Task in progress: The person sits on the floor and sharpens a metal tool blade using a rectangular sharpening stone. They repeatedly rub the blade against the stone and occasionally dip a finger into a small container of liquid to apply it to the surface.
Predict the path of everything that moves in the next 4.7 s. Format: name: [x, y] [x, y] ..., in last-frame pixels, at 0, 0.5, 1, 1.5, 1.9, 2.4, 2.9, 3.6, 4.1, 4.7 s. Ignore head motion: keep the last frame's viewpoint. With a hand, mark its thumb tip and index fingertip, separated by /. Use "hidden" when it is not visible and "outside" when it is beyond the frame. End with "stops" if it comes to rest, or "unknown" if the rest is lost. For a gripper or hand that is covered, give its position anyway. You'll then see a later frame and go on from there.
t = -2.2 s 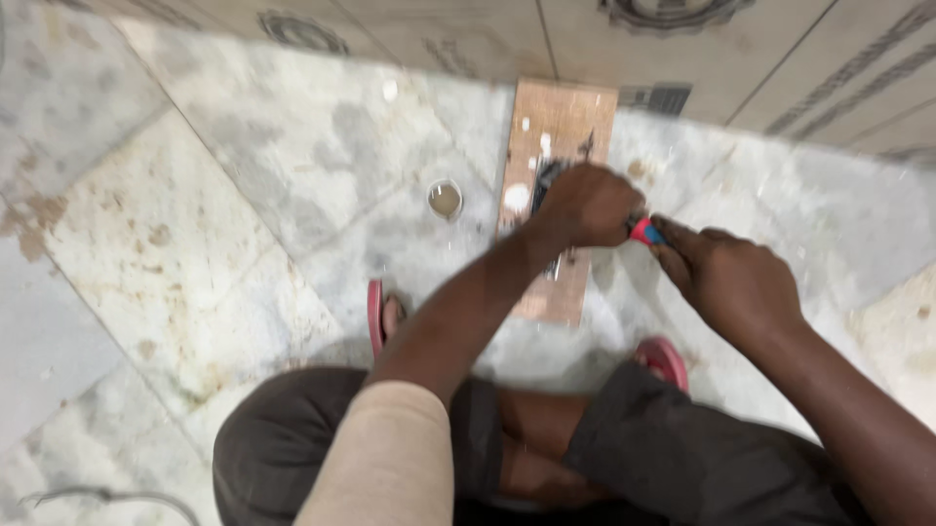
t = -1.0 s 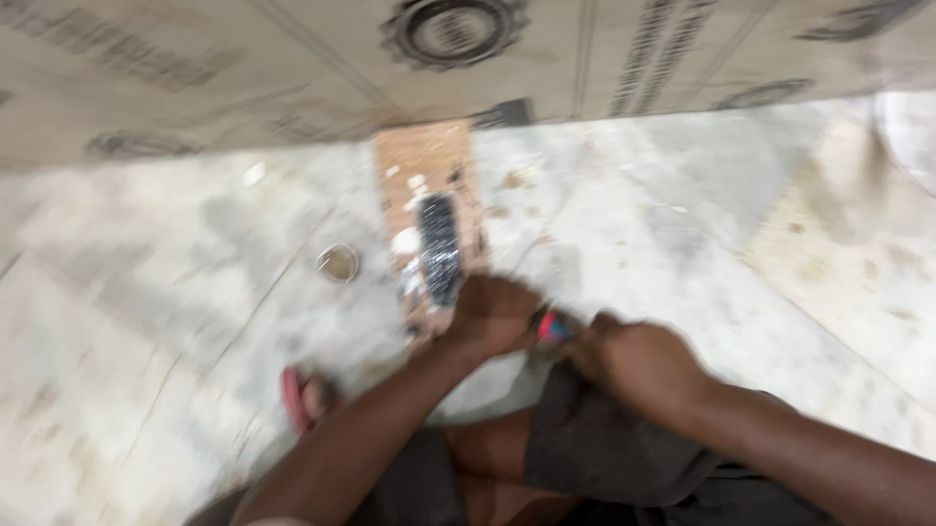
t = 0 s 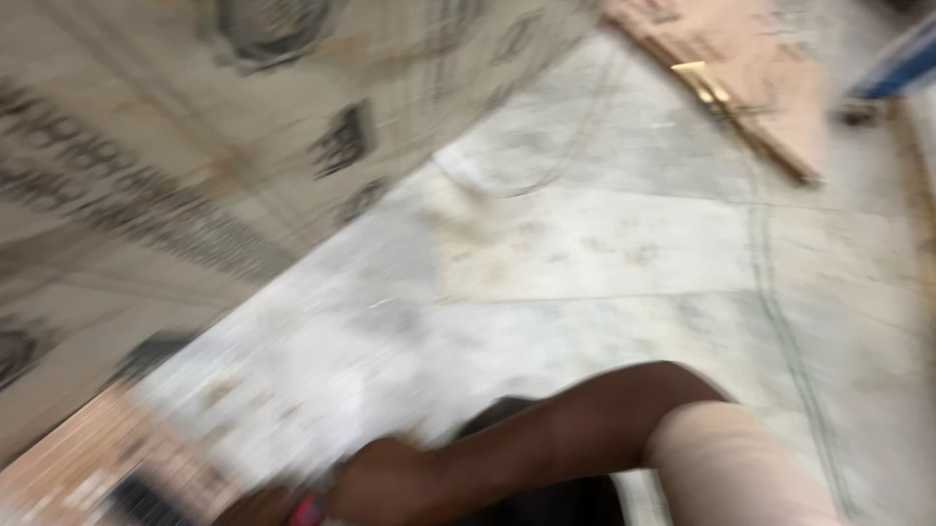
chisel with red and blue handle: [301, 511] [303, 498] [321, 482] [322, 482] [308, 485] [314, 497] [321, 510] [257, 461] stops
left hand: [318, 485]/[309, 480] [301, 505]/[291, 493] [326, 486]/[317, 494] [325, 493]/[316, 485] [314, 487]/[300, 487] [318, 510]/[307, 509] [318, 513]/[307, 524] [271, 471]/[259, 472] [271, 461]/[262, 462] [264, 467]/[257, 463]
right hand: outside/[360, 524] [331, 508]/[301, 481] [341, 483]/[311, 457] [341, 483]/[314, 460] [330, 490]/[301, 467] [332, 511]/[303, 481] [343, 514]/[314, 484] [284, 473]/[269, 449] [286, 473]/[273, 445] [275, 474]/[266, 446]

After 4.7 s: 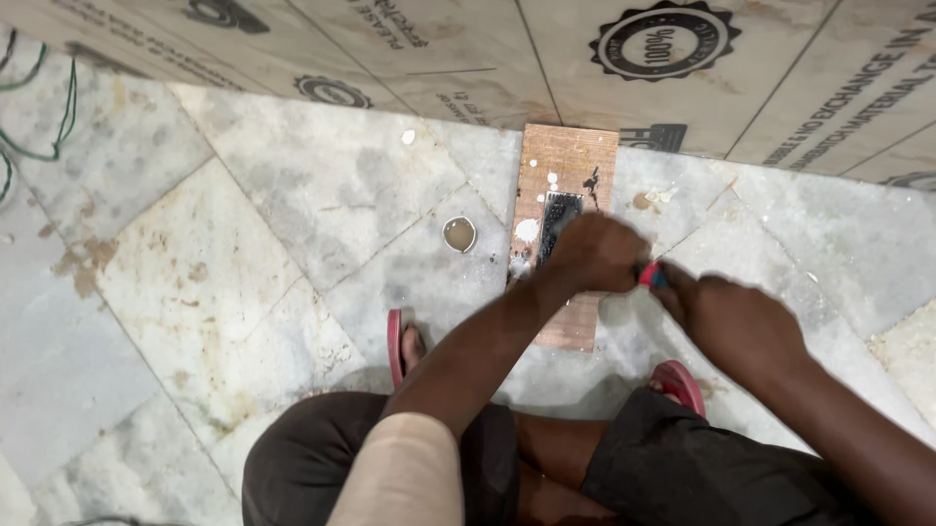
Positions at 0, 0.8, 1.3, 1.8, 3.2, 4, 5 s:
chisel with red and blue handle: [646, 273] [636, 289] [643, 293] [650, 280] [630, 292] [632, 319] [679, 422]
left hand: [631, 275]/[628, 266] [627, 295]/[622, 290] [634, 297]/[626, 286] [633, 281]/[628, 271] [616, 295]/[615, 285] [616, 311]/[621, 301] [668, 464]/[655, 423]
right hand: [660, 301]/[662, 271] [659, 328]/[657, 301] [657, 324]/[664, 293] [684, 319]/[683, 300] [660, 335]/[657, 310] [666, 349]/[670, 327] [724, 439]/[718, 426]

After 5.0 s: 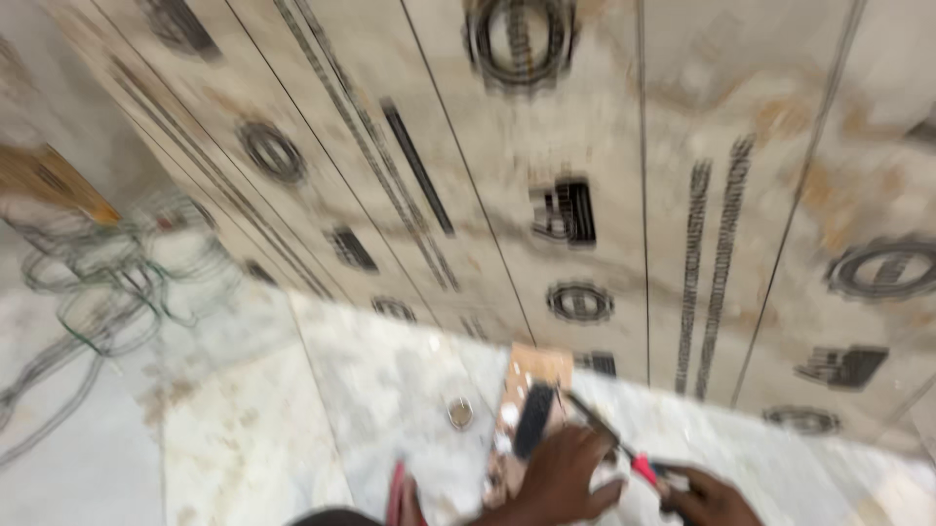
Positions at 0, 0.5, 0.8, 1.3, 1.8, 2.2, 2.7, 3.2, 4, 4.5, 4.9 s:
chisel with red and blue handle: [632, 457] [628, 417] [626, 393] [623, 352] [600, 326] [601, 345] [630, 340] [611, 339] [645, 382] [637, 375] [659, 398]
left hand: [619, 490]/[608, 452] [616, 511]/[607, 502] [612, 496]/[606, 493] [548, 377]/[539, 365] [526, 331]/[503, 303] [520, 332]/[494, 310] [511, 335]/[481, 312] [510, 331]/[488, 316] [504, 337]/[486, 324] [568, 357]/[558, 327] [628, 365]/[598, 310]

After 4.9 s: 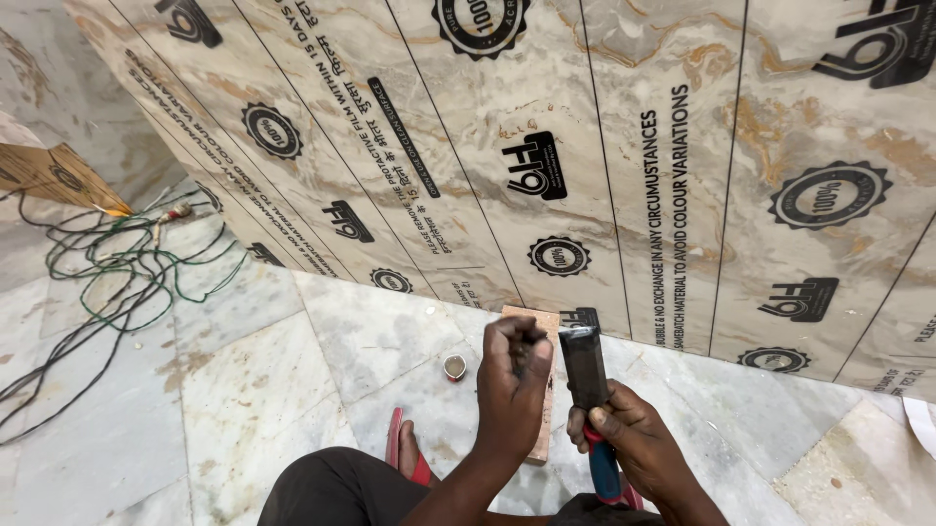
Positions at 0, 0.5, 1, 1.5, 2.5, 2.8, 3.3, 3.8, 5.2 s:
chisel with red and blue handle: [592, 411] [602, 410] [608, 405] [613, 409] [616, 397] [609, 410] [612, 410] [611, 415] [616, 419]
left hand: [544, 345]/[533, 325] [593, 353]/[565, 318] [617, 351]/[573, 323] [602, 341]/[578, 322] [533, 452]/[527, 420] [539, 422]/[537, 422] [556, 371]/[555, 386] [578, 343]/[587, 353] [562, 324]/[582, 322]
right hand: [596, 407]/[576, 399] [600, 411]/[586, 384] [599, 410]/[590, 384] [602, 411]/[597, 383] [612, 394]/[605, 371] [606, 406]/[599, 381] [615, 395]/[599, 391] [618, 404]/[595, 390] [625, 407]/[600, 387]

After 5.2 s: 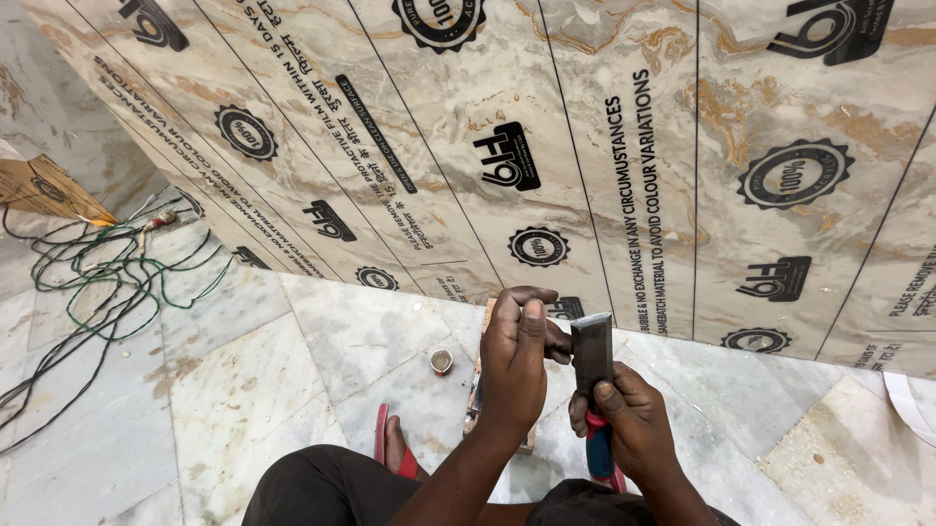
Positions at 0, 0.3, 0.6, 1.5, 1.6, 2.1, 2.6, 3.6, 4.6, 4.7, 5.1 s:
left hand: [532, 302]/[554, 300] [528, 311]/[552, 308] [521, 319]/[543, 315] [515, 332]/[568, 343] [514, 335]/[571, 342] [516, 341]/[575, 331] [501, 335]/[566, 342] [500, 460]/[513, 415] [509, 441]/[507, 442] [509, 445]/[508, 446] [535, 335]/[545, 341]
right hand: [603, 384]/[579, 366] [602, 387]/[577, 370] [600, 385]/[574, 369] [597, 391]/[571, 374] [597, 393]/[571, 375] [595, 395]/[568, 381] [595, 392]/[569, 376] [601, 355]/[587, 353] [594, 364]/[582, 363] stops

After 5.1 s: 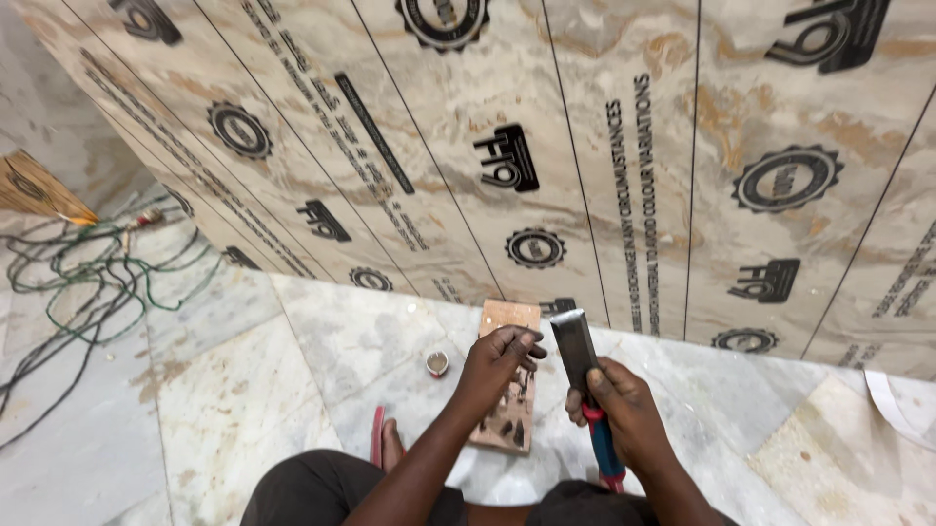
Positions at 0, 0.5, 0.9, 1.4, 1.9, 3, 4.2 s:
left hand: [530, 340]/[540, 346] [559, 311]/[559, 292] [567, 314]/[553, 284] [581, 319]/[550, 281] [546, 308]/[572, 302] [540, 331]/[576, 338] [572, 335]/[565, 345]

